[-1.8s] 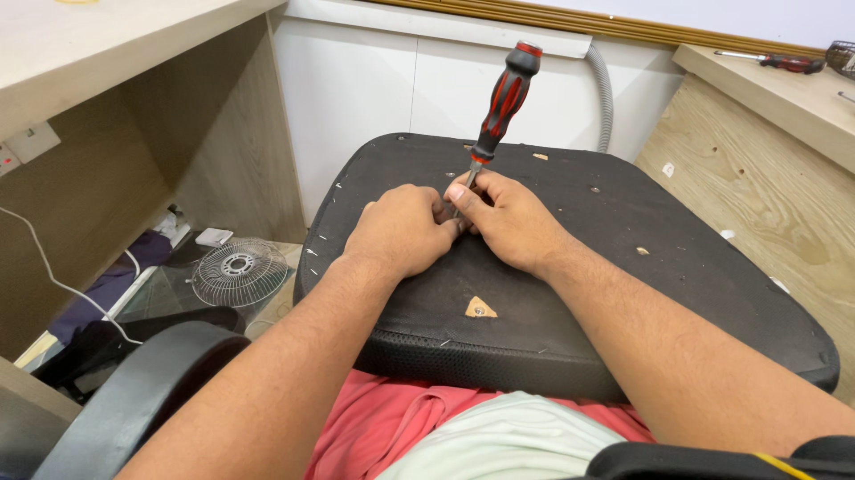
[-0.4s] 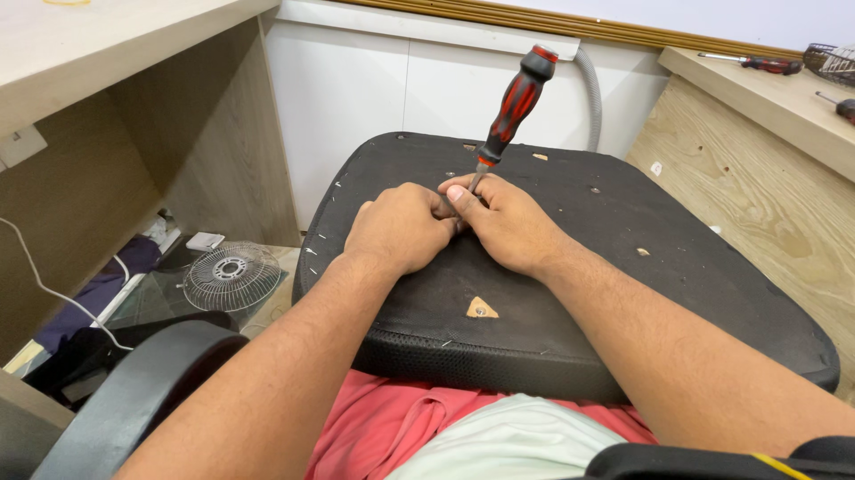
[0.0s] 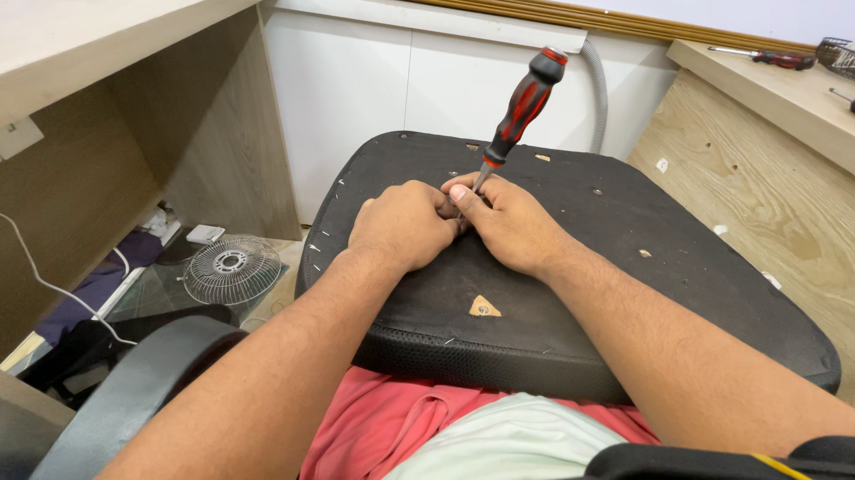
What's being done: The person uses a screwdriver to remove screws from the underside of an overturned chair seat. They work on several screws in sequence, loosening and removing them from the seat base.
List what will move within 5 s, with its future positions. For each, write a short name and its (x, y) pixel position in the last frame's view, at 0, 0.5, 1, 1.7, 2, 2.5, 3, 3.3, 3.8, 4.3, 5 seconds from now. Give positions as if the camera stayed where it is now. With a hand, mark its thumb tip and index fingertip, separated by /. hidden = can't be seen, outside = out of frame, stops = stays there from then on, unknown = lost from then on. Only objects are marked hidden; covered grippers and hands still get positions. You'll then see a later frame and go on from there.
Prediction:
red and black screwdriver: (508, 135) (491, 136) (509, 146) (491, 133) (499, 136) (519, 145) (530, 156) (527, 151) (507, 137) (490, 133) (473, 134)
left hand: (463, 225)/(454, 225) (460, 229)/(457, 216) (463, 231)/(449, 232) (464, 229)/(442, 225) (456, 233)/(440, 235) (459, 236)/(439, 232) (468, 232)/(455, 214) (462, 234)/(443, 232) (460, 236)/(444, 232) (464, 235)/(439, 238) (460, 224)/(450, 225)
right hand: (458, 189)/(444, 195) (452, 196)/(441, 204) (463, 186)/(453, 189) (451, 190)/(438, 198) (460, 188)/(451, 196) (466, 191)/(464, 216) (462, 195)/(461, 224) (464, 196)/(466, 221) (456, 189)/(464, 209) (455, 194)/(462, 204) (455, 210)/(453, 212)

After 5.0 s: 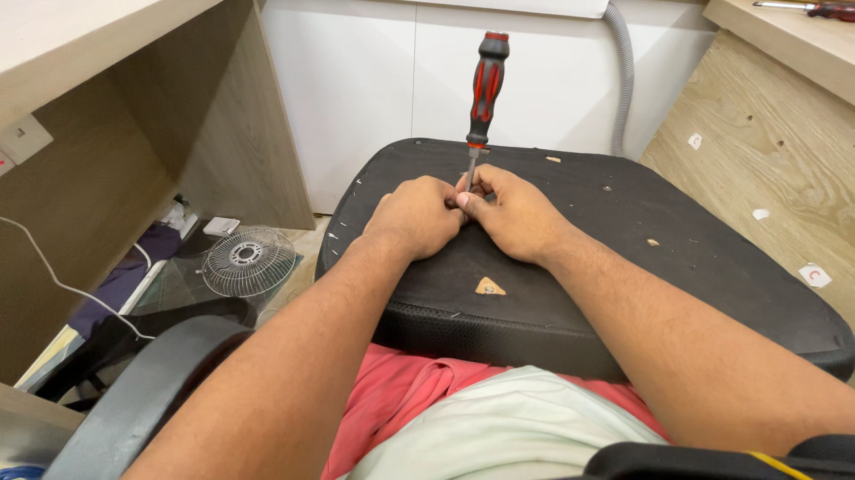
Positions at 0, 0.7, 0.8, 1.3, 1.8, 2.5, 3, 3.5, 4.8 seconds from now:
red and black screwdriver: (480, 120) (497, 123) (493, 122) (494, 119) (499, 120) (476, 113) (482, 114) (480, 115) (490, 115)
left hand: (468, 211)/(458, 213) (469, 209)/(455, 207) (471, 206)/(470, 200) (471, 203)/(469, 201) (466, 204)/(463, 197) (466, 201)/(466, 204) (462, 203)/(448, 207) (461, 204)/(457, 196) (461, 215)/(453, 216)
right hand: (462, 197)/(460, 199) (466, 183)/(456, 187) (468, 182)/(462, 187) (468, 181)/(454, 182) (464, 180)/(450, 179) (468, 177)/(452, 183) (466, 179)/(455, 177) (460, 180)/(452, 180) (461, 174)/(457, 178)

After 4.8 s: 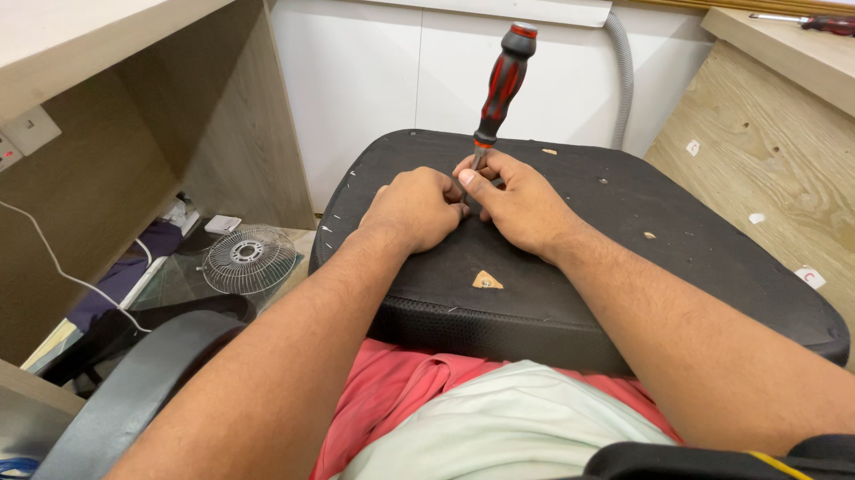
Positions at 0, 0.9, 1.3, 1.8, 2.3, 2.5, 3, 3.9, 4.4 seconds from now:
red and black screwdriver: (493, 113) (526, 162) (522, 163) (533, 126) (557, 119) (553, 118) stops
left hand: (462, 213)/(454, 215) (464, 213)/(444, 213) (465, 209)/(450, 205) (460, 216)/(451, 213) (461, 209)/(442, 214) (468, 199)/(446, 189) (467, 201)/(442, 202) (458, 162)/(440, 190) (460, 164)/(438, 199)
right hand: (463, 172)/(459, 176) (470, 194)/(454, 199) (465, 187)/(457, 194) (480, 163)/(478, 187) (506, 152)/(499, 176) (503, 153)/(498, 182) stops

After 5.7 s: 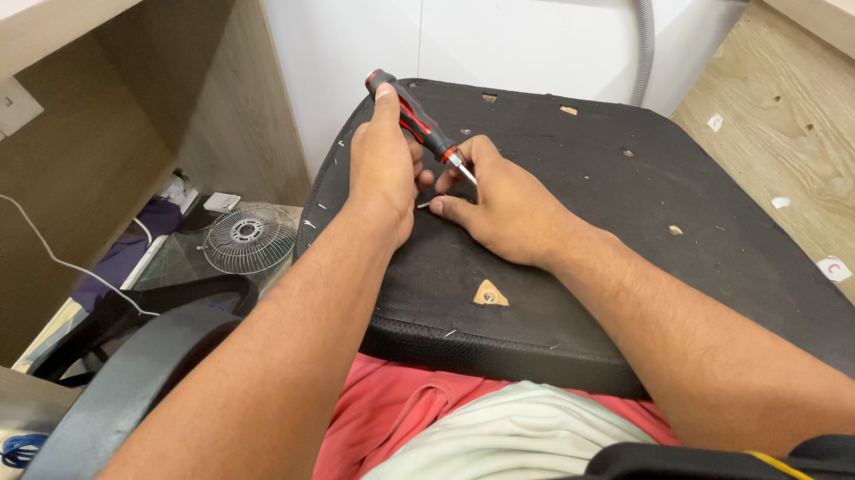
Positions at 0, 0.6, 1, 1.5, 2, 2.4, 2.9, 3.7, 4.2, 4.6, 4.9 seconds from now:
red and black screwdriver: (430, 136) (459, 143) (474, 131) (549, 78) (539, 73) (524, 76) (515, 75) (489, 73) (497, 78) (525, 74) (499, 71)
left hand: (382, 89)/(409, 137) (478, 201)/(459, 178) (487, 182)/(467, 186) (477, 187)/(472, 187) (483, 188)/(470, 169) (475, 192)/(462, 191) (474, 186)/(458, 192) (466, 187)/(459, 184) (471, 184)/(466, 178) stops
right hand: (438, 206)/(458, 174) (474, 177)/(498, 171) (489, 161)/(502, 170) (559, 96)/(536, 123) (503, 123)/(498, 128) (488, 130)/(485, 138) (485, 150)/(474, 151) (475, 144)/(473, 150) (476, 148)/(472, 143) (487, 145)/(483, 148) (474, 140)/(489, 148)

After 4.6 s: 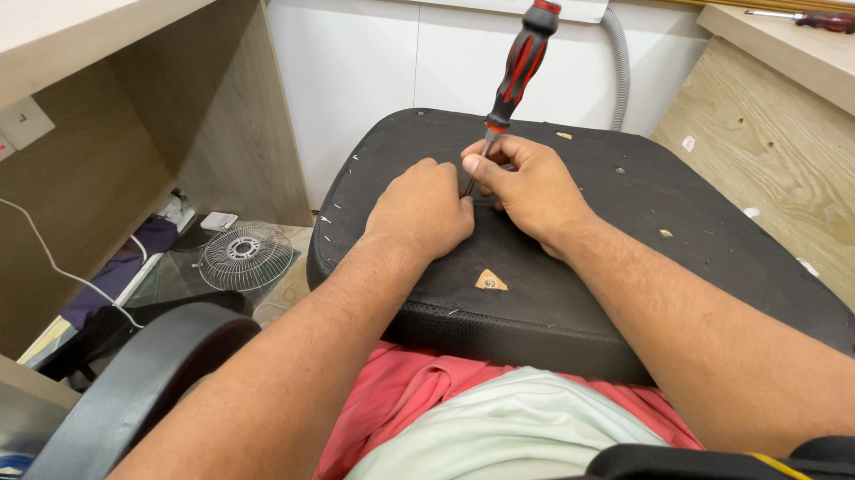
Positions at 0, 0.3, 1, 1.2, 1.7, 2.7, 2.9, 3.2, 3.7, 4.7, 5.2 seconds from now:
red and black screwdriver: (506, 99) (482, 96) (484, 97) (503, 98) (519, 96) (523, 98) (532, 101) (530, 102) (544, 97) (528, 102) (492, 124)
left hand: (464, 204)/(446, 196) (459, 205)/(450, 193) (472, 202)/(455, 199) (464, 196)/(450, 195) (466, 200)/(448, 189) (466, 201)/(449, 190) (462, 202)/(449, 189) (464, 203)/(451, 189) (460, 196)/(456, 190) (440, 223)/(453, 203) (437, 227)/(432, 208)
right hand: (473, 163)/(469, 166) (461, 159)/(475, 167) (467, 162)/(461, 161) (469, 163)/(479, 164) (473, 162)/(470, 163) (478, 169)/(486, 180) (476, 164)/(471, 171) (477, 163)/(465, 164) (494, 155)/(480, 162) (502, 156)/(491, 161) (500, 170)/(493, 176)

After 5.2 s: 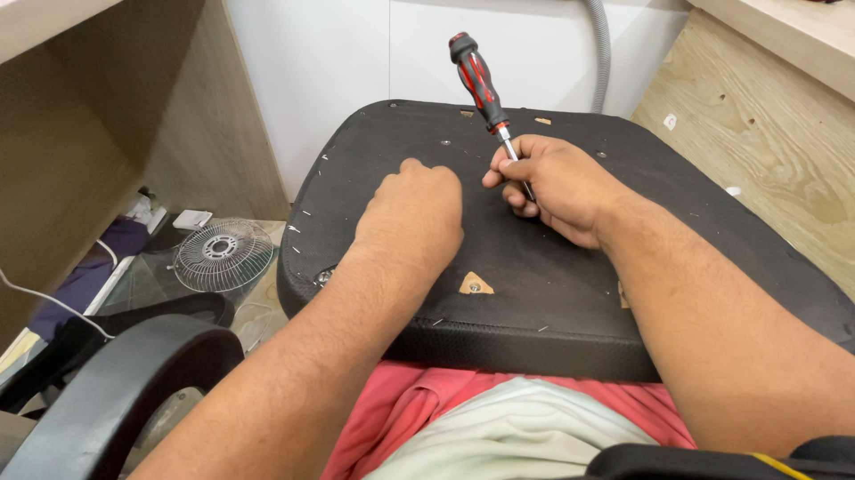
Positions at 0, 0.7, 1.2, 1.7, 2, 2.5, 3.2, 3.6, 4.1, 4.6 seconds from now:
red and black screwdriver: (493, 113) (537, 116) (581, 120) (579, 119) (583, 112) (562, 104) (577, 110) (575, 109) (549, 124) (573, 111)
small dark metal hex key: hidden hidden hidden hidden (513, 195) (509, 192) (529, 203) (542, 209) (524, 200) (566, 204)
left hand: (439, 224)/(432, 204) (528, 172)/(517, 177) (503, 177)/(499, 176) (531, 196)/(529, 199) (507, 203)/(512, 197) (512, 207)/(514, 191) (556, 194)/(539, 206) (565, 195)/(547, 209) (540, 159)/(527, 188) (597, 181)/(571, 203)
right hand: (503, 162)/(496, 168) (550, 143)/(541, 154) (578, 126)/(576, 143) (570, 126)/(559, 146) (575, 128)/(563, 147) (577, 127)/(560, 147) (591, 132)/(574, 149) (590, 129)/(574, 151) (583, 134)/(573, 161) (602, 130)/(591, 152)

